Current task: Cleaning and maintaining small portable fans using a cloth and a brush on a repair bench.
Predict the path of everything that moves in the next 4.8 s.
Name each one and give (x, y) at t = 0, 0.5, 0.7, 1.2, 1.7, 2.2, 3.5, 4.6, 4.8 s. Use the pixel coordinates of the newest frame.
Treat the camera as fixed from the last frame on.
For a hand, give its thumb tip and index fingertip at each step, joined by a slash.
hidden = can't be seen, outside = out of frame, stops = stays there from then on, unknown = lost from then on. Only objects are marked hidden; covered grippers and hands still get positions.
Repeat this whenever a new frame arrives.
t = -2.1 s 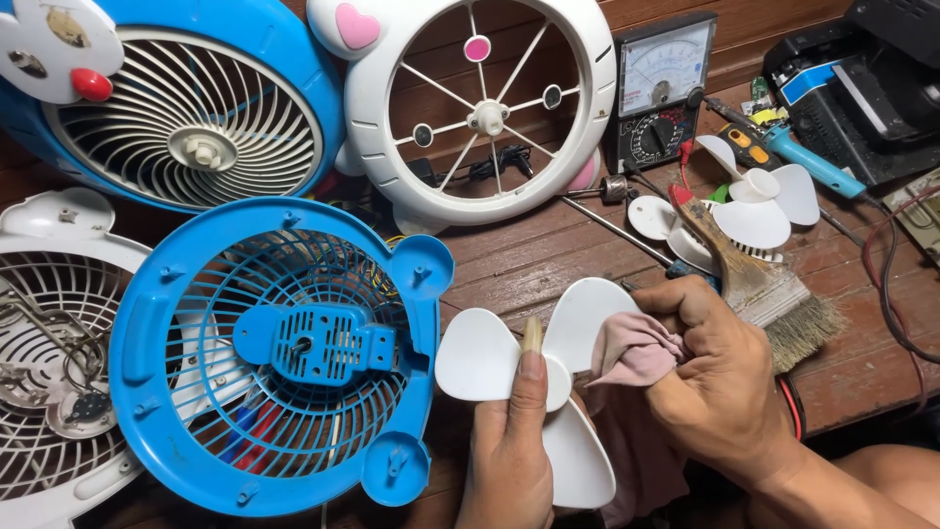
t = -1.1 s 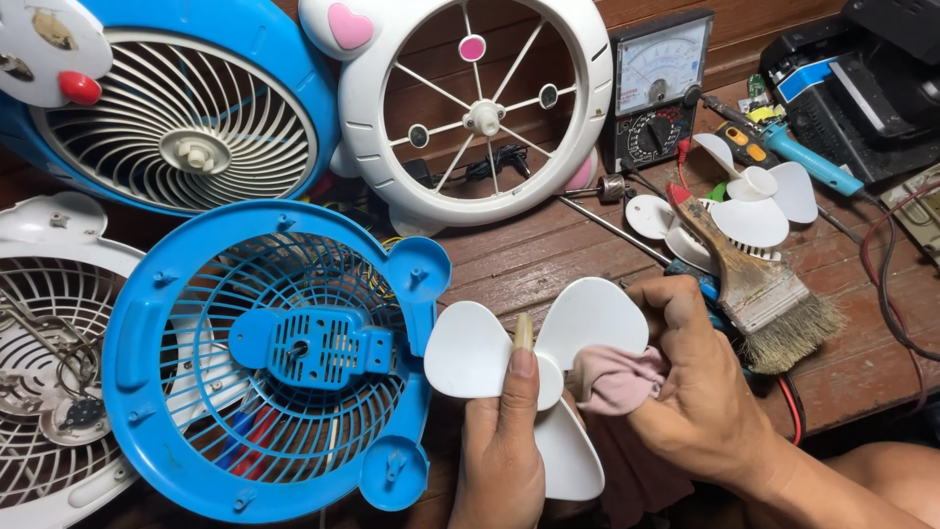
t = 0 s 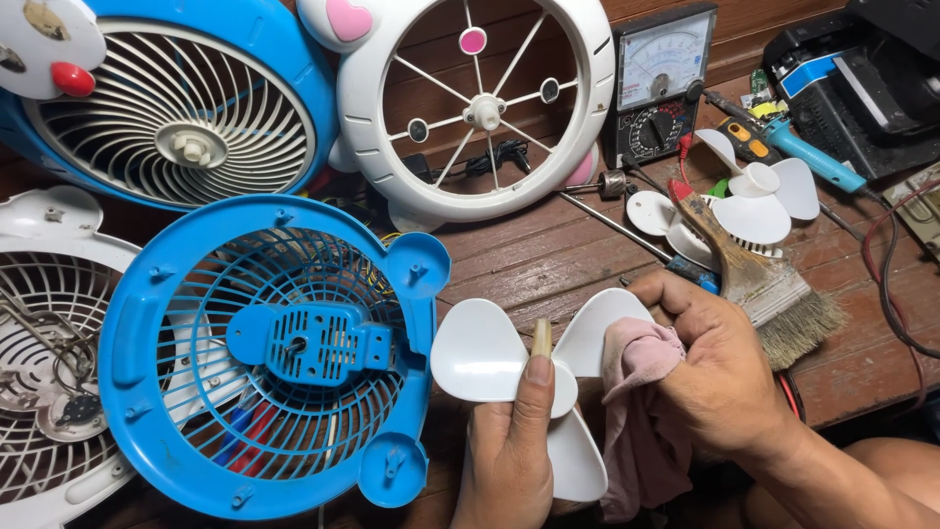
white three-blade fan propeller: (555, 389) (551, 386) (559, 387) (554, 384) (555, 382) (536, 372) (559, 388) stops
pink cloth: (640, 382) (641, 381) (641, 381) (636, 380) (638, 384) (638, 385) (610, 364) (629, 368) (630, 366)
left hand: (538, 365)/(549, 345) (535, 361)/(541, 337) (542, 363)/(561, 360) (539, 360)/(564, 379) (539, 361)/(562, 373) (517, 345)/(515, 316) (541, 360)/(538, 333) (547, 356)/(555, 321) (547, 352)/(577, 367)
right hand: (623, 337)/(621, 328) (625, 336)/(614, 325) (630, 342)/(620, 330) (625, 331)/(617, 328) (622, 349)/(614, 328) (620, 341)/(608, 285) (603, 344)/(628, 304) (644, 333)/(668, 347) (644, 324)/(634, 346)

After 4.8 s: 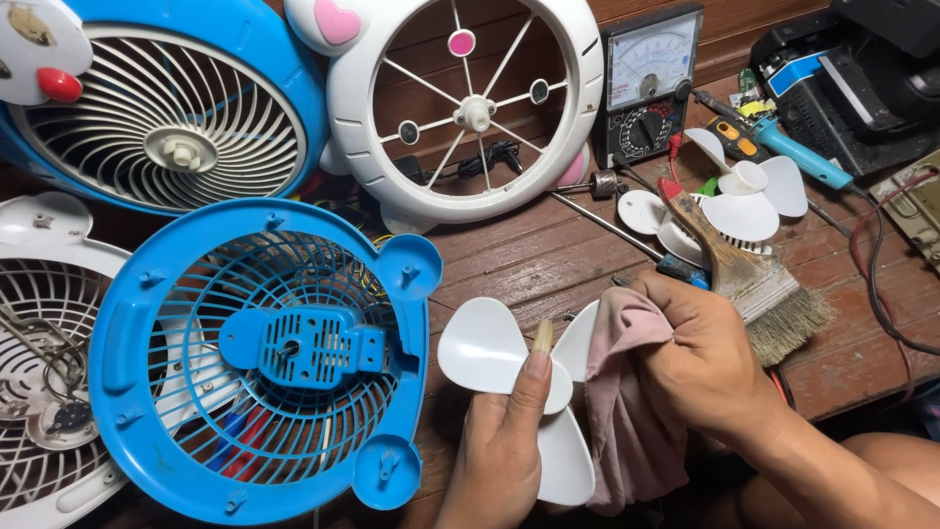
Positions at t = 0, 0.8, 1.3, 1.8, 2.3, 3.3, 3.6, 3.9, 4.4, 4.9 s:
white three-blade fan propeller: (552, 388) (548, 388) (550, 391) (541, 381) (540, 376) (528, 370) (535, 372) (555, 390) (548, 393) (547, 390)
pink cloth: (620, 367) (616, 360) (615, 361) (632, 355) (621, 385) (633, 397) (627, 400) (641, 437) (645, 448) (662, 424)
left hand: (537, 355)/(568, 369) (532, 362)/(559, 383) (533, 368)/(535, 349) (521, 354)/(532, 337) (496, 337)/(513, 320) (516, 341)/(551, 350) (527, 344)/(564, 337) (540, 352)/(579, 336) (534, 353)/(568, 332) (535, 352)/(589, 360)
right hand: (633, 325)/(623, 347) (627, 323)/(646, 342) (634, 322)/(638, 342) (633, 318)/(627, 343) (613, 376)/(613, 313) (604, 382)/(612, 320) (612, 395)/(604, 303) (620, 425)/(604, 316) (630, 440)/(606, 345) (644, 446)/(609, 350)

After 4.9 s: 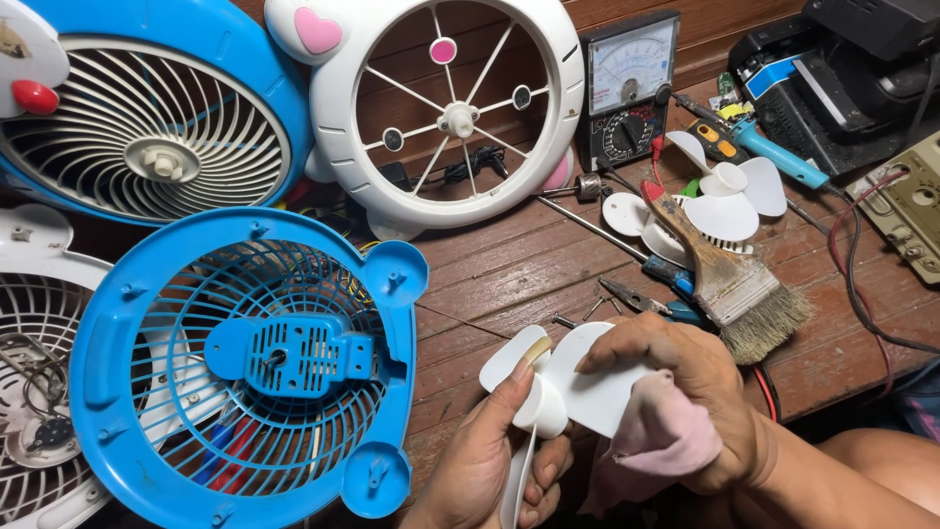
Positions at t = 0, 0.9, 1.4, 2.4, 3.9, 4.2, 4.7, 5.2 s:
white three-blade fan propeller: (540, 404) (538, 404) (538, 404) (529, 367) (546, 404) (534, 407) (538, 408) (530, 378)
pink cloth: (655, 438) (651, 433) (642, 458) (629, 426) (582, 433) (584, 460) (584, 438) (569, 434)
left hand: (528, 365)/(583, 372) (525, 363)/(577, 360) (523, 362)/(570, 352) (501, 352)/(550, 362) (527, 395)/(536, 358) (509, 391)/(527, 358) (510, 390)/(530, 361) (500, 351)/(530, 324)
right hand: (638, 461)/(601, 363) (626, 448)/(588, 362) (631, 456)/(619, 350) (598, 411)/(618, 279) (565, 407)/(539, 383) (575, 457)/(514, 410) (567, 425)/(532, 377) (564, 383)/(535, 347)

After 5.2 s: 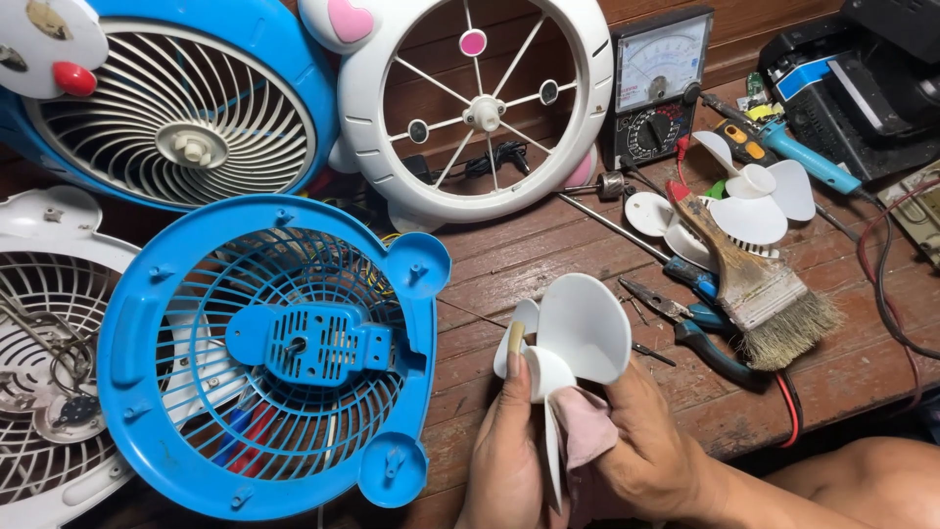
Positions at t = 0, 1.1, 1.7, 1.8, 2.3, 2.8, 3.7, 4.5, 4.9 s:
white three-blade fan propeller: (545, 373) (549, 365) (574, 308) (571, 311) (580, 319) (546, 324) (536, 332) (558, 388) (551, 391)
pink cloth: (583, 431) (585, 419) (615, 375) (612, 422) (608, 407) (603, 380) (589, 384) (579, 395) (585, 385)
left hand: (516, 345)/(546, 320) (517, 340)/(570, 313) (548, 375)/(540, 390) (569, 369)/(535, 343) (577, 349)/(575, 283) (562, 342)/(532, 285) (522, 335)/(525, 306) (586, 396)/(596, 409) (586, 377)/(612, 363)
right hand: (580, 379)/(550, 343) (566, 382)/(542, 359) (601, 277)/(613, 327) (594, 275)/(612, 324) (603, 361)/(587, 305) (584, 325)/(584, 341) (561, 380)/(591, 312) (556, 363)/(588, 342) (563, 358)/(563, 334)

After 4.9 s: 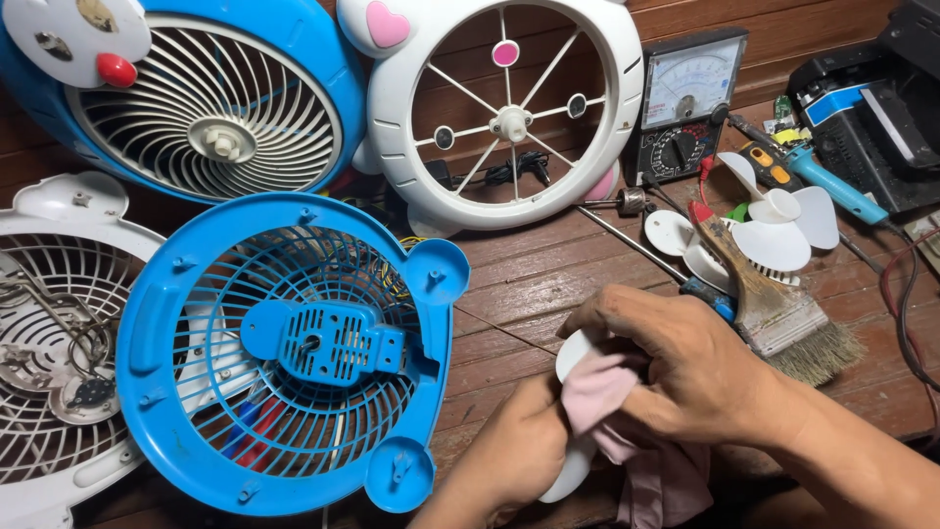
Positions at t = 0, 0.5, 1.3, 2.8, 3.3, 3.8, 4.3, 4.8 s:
white three-blade fan propeller: (573, 404) (580, 407) (581, 394) (599, 398) (606, 418) (614, 426) (614, 439) (612, 446)
pink cloth: (609, 401) (621, 403) (662, 404) (663, 375) (635, 380) (639, 386) (651, 360) (653, 365)
left hand: (609, 392)/(634, 380) (604, 391)/(628, 367) (575, 369)/(612, 355) (611, 403)/(611, 376) (611, 421)/(619, 396) (622, 432)/(632, 400) (625, 441)/(634, 425) (621, 445)/(628, 431)
right hand: (589, 372)/(589, 348) (597, 358)/(579, 329) (628, 352)/(614, 278) (647, 378)/(619, 298) (613, 374)/(611, 340) (625, 376)/(618, 339) (652, 335)/(630, 326) (650, 331)/(635, 334)

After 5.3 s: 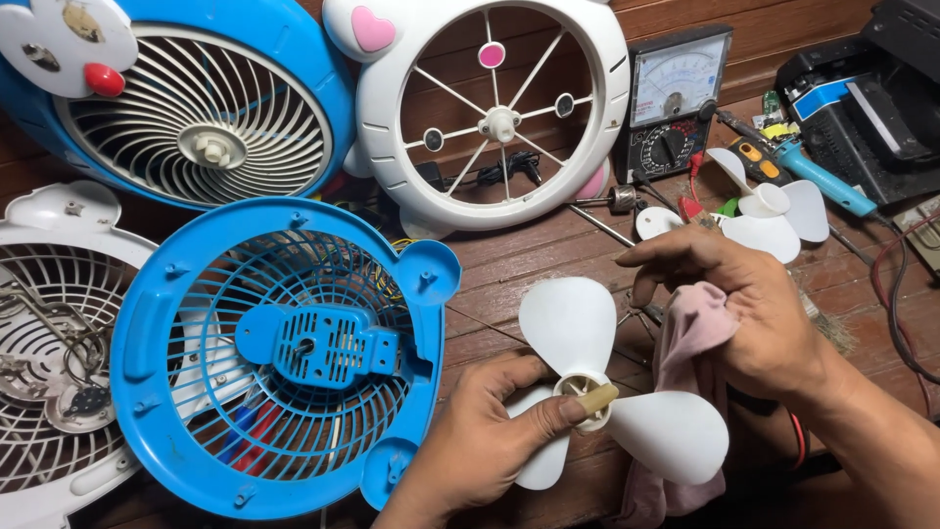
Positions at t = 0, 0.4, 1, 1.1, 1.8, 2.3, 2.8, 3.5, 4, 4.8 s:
white three-blade fan propeller: (585, 398) (614, 417) (600, 406) (594, 404) (589, 399) (595, 399) (578, 379) (556, 335) (570, 344) (578, 356)
pink cloth: (690, 345) (621, 402) (593, 380) (587, 369) (591, 343) (595, 328) (693, 367) (659, 421) (636, 399) (661, 364)
left hand: (595, 400)/(602, 382) (614, 444)/(603, 424) (608, 421)/(593, 398) (604, 414)/(596, 380) (598, 414)/(587, 400) (605, 413)/(585, 407) (590, 382)/(579, 368) (537, 338)/(546, 330) (568, 362)/(579, 379) (583, 370)/(576, 332)
right hand: (663, 300)/(628, 262) (592, 408)/(584, 323) (570, 369)/(628, 346) (560, 368)/(624, 346) (588, 338)/(628, 349) (595, 317)/(617, 348) (695, 257)/(661, 256) (636, 360)/(646, 271) (613, 326)/(658, 254) (648, 279)/(658, 241)

